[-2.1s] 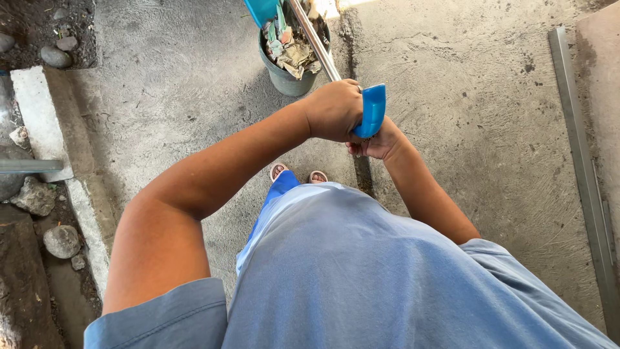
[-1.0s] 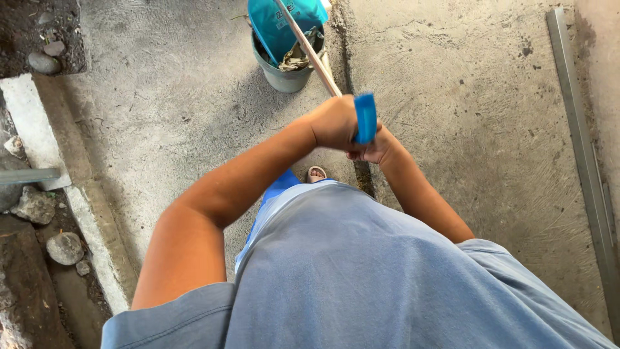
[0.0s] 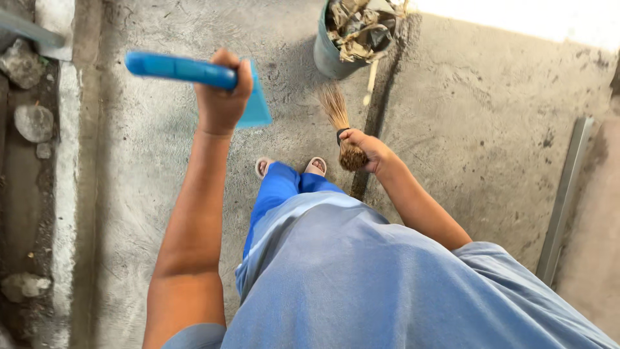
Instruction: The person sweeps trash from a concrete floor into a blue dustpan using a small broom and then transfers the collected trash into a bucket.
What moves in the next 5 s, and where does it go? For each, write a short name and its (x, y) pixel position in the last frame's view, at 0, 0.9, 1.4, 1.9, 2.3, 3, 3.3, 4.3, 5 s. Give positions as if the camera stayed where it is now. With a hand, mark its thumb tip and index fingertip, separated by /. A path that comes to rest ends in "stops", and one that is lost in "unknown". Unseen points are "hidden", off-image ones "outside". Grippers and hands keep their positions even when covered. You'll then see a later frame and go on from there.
blue long-handled dustpan: (250, 100) (185, 158) (170, 143) (148, 133) (127, 104) (84, 73) (66, 57) (66, 69) (15, 118)
small stick broom: (341, 128) (305, 79) (247, 147) (261, 52) (207, 84) (179, 48) outside (159, 11) outside
left hand: (247, 62)/(238, 74) (138, 140)/(136, 151) (167, 156)/(158, 159) (113, 140)/(105, 143) (117, 117)/(108, 123) (70, 88)/(63, 97) (34, 79)/(29, 88) (51, 72)/(49, 83) outside
right hand: (347, 140)/(342, 135) (313, 94)/(319, 96) (282, 155)/(277, 148) (278, 74)/(281, 64) (241, 84)/(242, 83) (208, 32)/(208, 37) outside (185, 20)/(189, 20) (107, 7)/outside

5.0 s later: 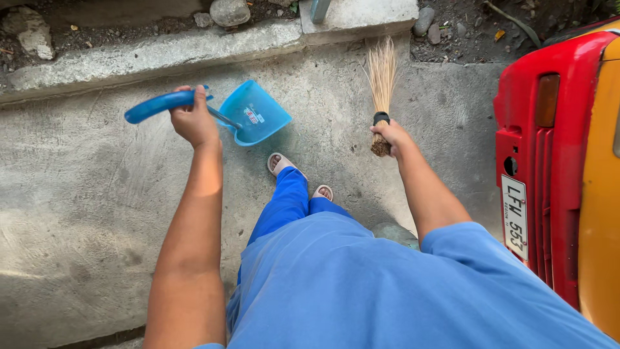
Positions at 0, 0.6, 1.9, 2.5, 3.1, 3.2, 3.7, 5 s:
blue long-handled dustpan: (252, 114) (226, 88) (200, 118) (193, 133) (193, 209) (204, 218) (210, 224) (213, 299)
small stick broom: (382, 105) (320, 130) (277, 135) (285, 142) (271, 126) (265, 152) (254, 120) (250, 237)
left hand: (200, 87)/(190, 89) (189, 38)/(180, 41) (169, 93)/(160, 97) (173, 123)/(164, 127) (168, 242)/(167, 246) (180, 244)/(178, 248) (192, 239)/(190, 246) (194, 312)/(191, 317)
right hand: (371, 128)/(379, 122) (339, 174)/(343, 154) (307, 153)/(307, 148) (313, 161)/(314, 154) (292, 142)/(300, 138) (292, 160)/(299, 155) (283, 137)/(278, 119) (288, 227)/(276, 214)

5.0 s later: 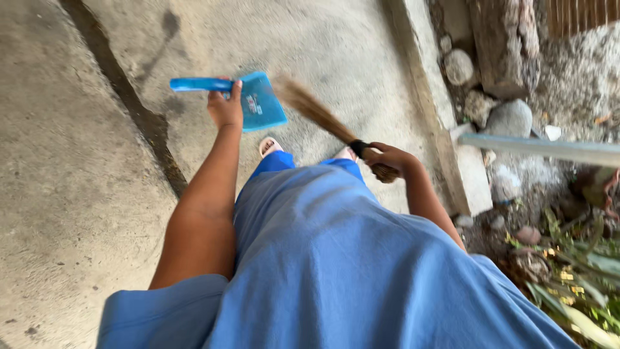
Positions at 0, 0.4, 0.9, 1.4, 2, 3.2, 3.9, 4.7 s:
blue long-handled dustpan: (256, 101) (249, 105) (222, 105) (203, 87) (204, 83) outside outside outside
small stick broom: (335, 128) (327, 123) (342, 84) (274, 124) (267, 102) (354, 45) (323, 7) outside
left hand: (240, 82)/(228, 79) (232, 92)/(220, 89) (188, 82)/(177, 83) (181, 81)/(171, 82) (176, 83)/(168, 84) outside outside outside
right hand: (367, 163)/(363, 147) (337, 151)/(339, 149) (348, 115)/(354, 106) (317, 144)/(317, 128) (297, 125)/(299, 122) (331, 72)/(334, 83) (309, 33)/(315, 42) (242, 2)/(252, 10)

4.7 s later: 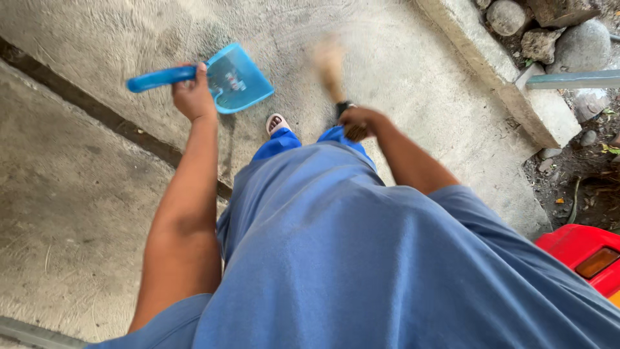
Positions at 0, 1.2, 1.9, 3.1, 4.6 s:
blue long-handled dustpan: (235, 80) (213, 76) (211, 48) outside outside
small stick broom: (336, 93) (319, 61) (355, 54) (310, 19) (414, 6)
left hand: (202, 66)/(192, 67) (184, 63)/(173, 63) (161, 10)/(148, 10) outside outside
right hand: (336, 123)/(344, 123) (337, 100)/(339, 97) (356, 89)/(359, 91) (311, 50)/(314, 56) (388, 31)/(393, 44)

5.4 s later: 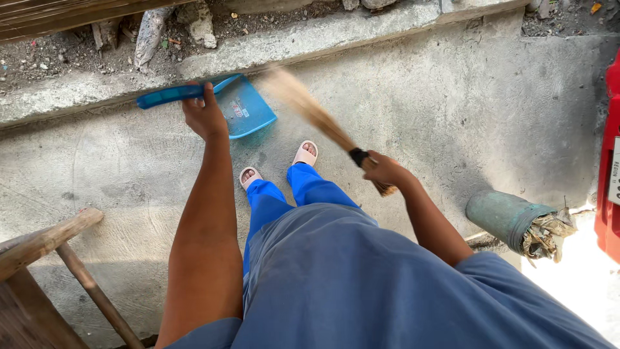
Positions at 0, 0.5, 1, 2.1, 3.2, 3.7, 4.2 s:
blue long-handled dustpan: (240, 108) (233, 113) (196, 138) (150, 144) (149, 176) (139, 199) (148, 170)
small stick broom: (335, 134) (300, 141) (344, 133) (235, 161) (299, 164) (255, 169) (222, 165)
left hand: (209, 85)/(194, 83) (206, 97)/(193, 95) (155, 139)/(144, 139) (114, 122)/(102, 121) (123, 183)/(108, 181) (109, 206)/(97, 207) (101, 162)/(91, 162)
right hand: (365, 179)/(368, 157) (325, 172)/(329, 160) (344, 162)/(352, 166) (269, 190)/(277, 178) (300, 193)/(311, 196) (285, 198)/(290, 194) (247, 190)/(254, 182)

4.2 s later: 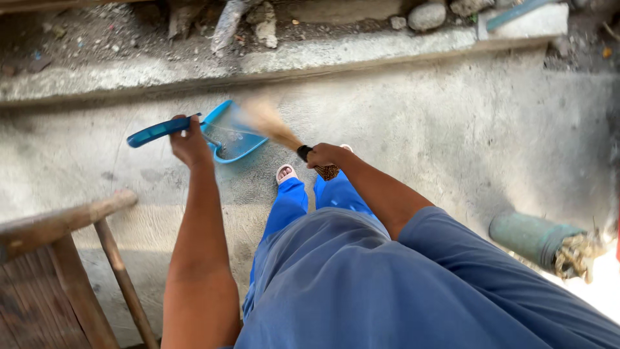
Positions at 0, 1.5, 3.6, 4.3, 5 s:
blue long-handled dustpan: (231, 133) (541, 164) hidden outside outside
small stick broom: (290, 142) (487, 221) outside (603, 299) (610, 278)
left hand: (194, 118)/(184, 117) (599, 130)/(595, 121) unknown
right hand: (311, 167)/(316, 162) (488, 231)/(474, 226) outside (614, 304)/(615, 296) outside/(613, 275)

